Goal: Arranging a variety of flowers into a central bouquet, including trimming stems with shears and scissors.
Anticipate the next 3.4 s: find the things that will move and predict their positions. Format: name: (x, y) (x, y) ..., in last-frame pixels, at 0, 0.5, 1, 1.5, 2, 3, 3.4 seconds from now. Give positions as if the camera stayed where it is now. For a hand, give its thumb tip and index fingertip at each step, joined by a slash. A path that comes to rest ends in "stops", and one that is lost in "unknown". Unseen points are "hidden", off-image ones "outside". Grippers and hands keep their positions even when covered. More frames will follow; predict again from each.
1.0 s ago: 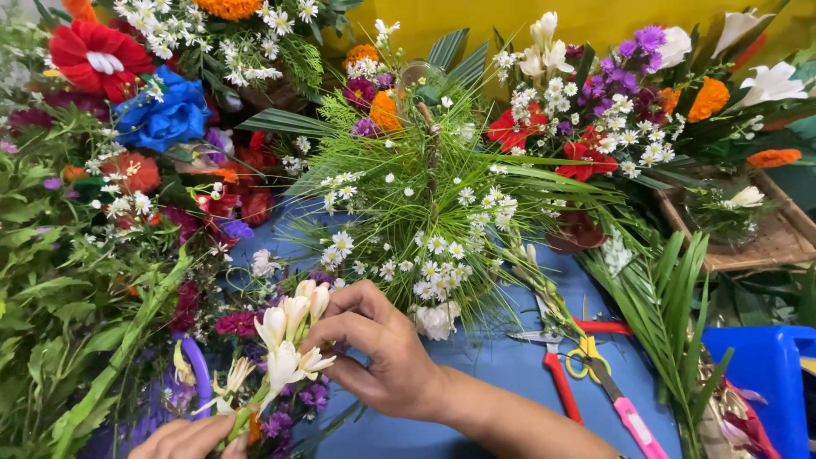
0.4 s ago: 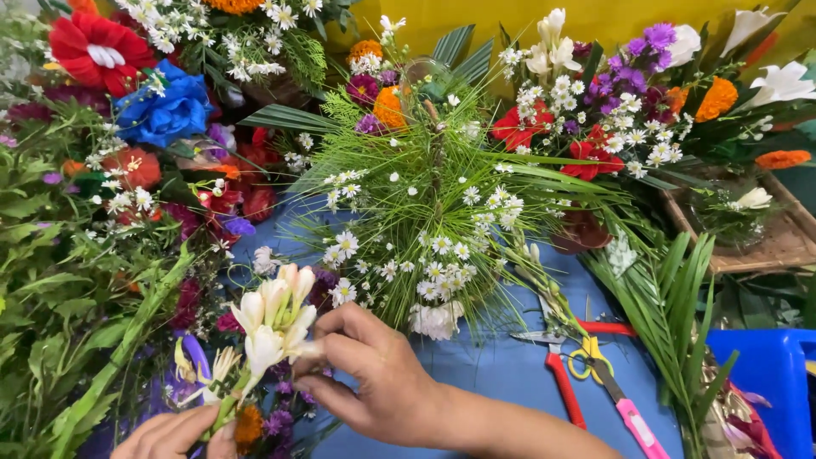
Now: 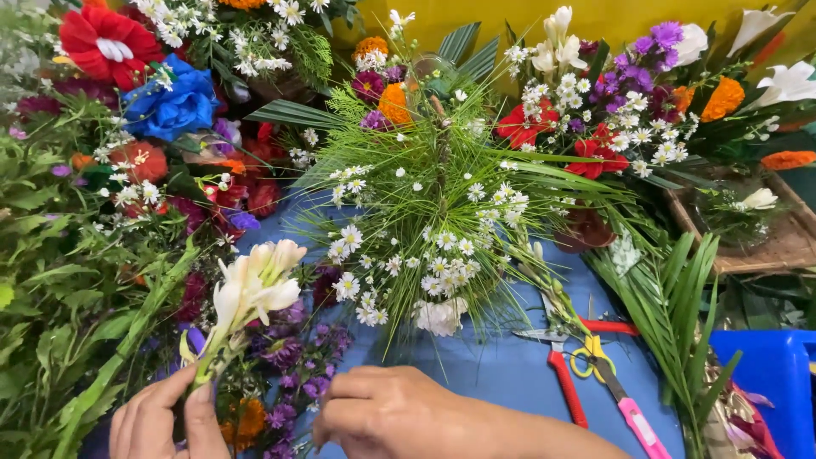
white tuberose sprig: (242, 303) (254, 285) (247, 275) (264, 282) (282, 293) (267, 277) (269, 266)
left hand: (204, 392)/(194, 380) (213, 360)/(206, 341) (205, 348)/(202, 340) (226, 352)/(218, 343) (238, 375)/(232, 365) (226, 354)/(224, 340) (230, 346)/(236, 325)
right hand: (342, 434)/(324, 439) (446, 447)/(432, 423) (470, 458)/(454, 440) (406, 451)/(376, 420) (304, 380)/(293, 297) (470, 457)/(446, 441) outside/(475, 457)

